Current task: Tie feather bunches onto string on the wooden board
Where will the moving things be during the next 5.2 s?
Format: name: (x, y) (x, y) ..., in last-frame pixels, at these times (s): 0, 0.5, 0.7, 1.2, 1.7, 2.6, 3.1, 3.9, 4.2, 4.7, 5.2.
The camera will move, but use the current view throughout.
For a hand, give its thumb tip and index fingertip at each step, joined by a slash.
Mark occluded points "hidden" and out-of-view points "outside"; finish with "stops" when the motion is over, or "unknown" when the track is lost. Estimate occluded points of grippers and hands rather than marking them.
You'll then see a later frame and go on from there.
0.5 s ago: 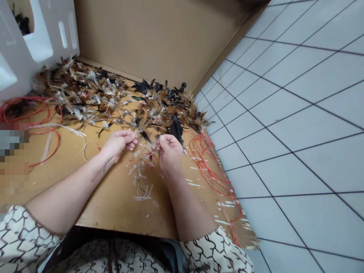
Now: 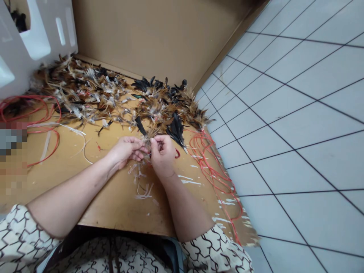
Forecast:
brown feather bunch: (151, 134) (151, 133) (152, 133) (143, 122) (148, 128) (153, 135) (145, 143) (149, 152) (147, 154) (125, 140) (132, 153)
left hand: (145, 144)/(144, 144) (144, 143)/(144, 147) (145, 144)/(145, 147) (138, 138)/(136, 138) (145, 136)/(139, 141) (148, 143)/(142, 146) (136, 145)/(137, 149) (152, 140)/(146, 137) (153, 142)/(147, 142) (140, 126)/(134, 129) (152, 150)/(142, 152)
right hand: (152, 138)/(153, 141) (147, 141)/(148, 144) (146, 141)/(146, 145) (152, 138)/(154, 142) (141, 141)/(143, 144) (152, 137)/(153, 140) (141, 145)/(137, 147) (146, 138)/(144, 148) (142, 139)/(142, 152) (137, 148)/(139, 147) (143, 142)/(144, 142)

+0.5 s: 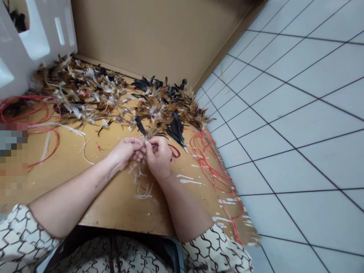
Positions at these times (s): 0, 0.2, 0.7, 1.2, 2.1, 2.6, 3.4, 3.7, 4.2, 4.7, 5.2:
brown feather bunch: (151, 133) (152, 133) (142, 122) (148, 128) (153, 135) (146, 143) (149, 151) (147, 154) (125, 140) (132, 153) (138, 152)
left hand: (144, 143)/(144, 146) (145, 144)/(145, 147) (138, 138)/(136, 138) (145, 136)/(139, 140) (148, 143)/(142, 145) (136, 144)/(137, 149) (152, 140)/(146, 137) (153, 142)/(147, 142) (140, 126)/(134, 129) (152, 150)/(142, 151) (153, 146)/(143, 152)
right hand: (147, 141)/(148, 144) (146, 141)/(146, 145) (152, 138)/(154, 142) (141, 141)/(143, 144) (152, 137)/(153, 140) (141, 145)/(138, 147) (146, 138)/(144, 147) (142, 139)/(142, 152) (137, 148)/(139, 147) (143, 142)/(144, 142) (145, 138)/(148, 144)

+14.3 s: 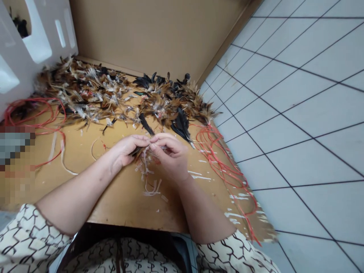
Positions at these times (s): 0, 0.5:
white tying string: (148, 147) (154, 153)

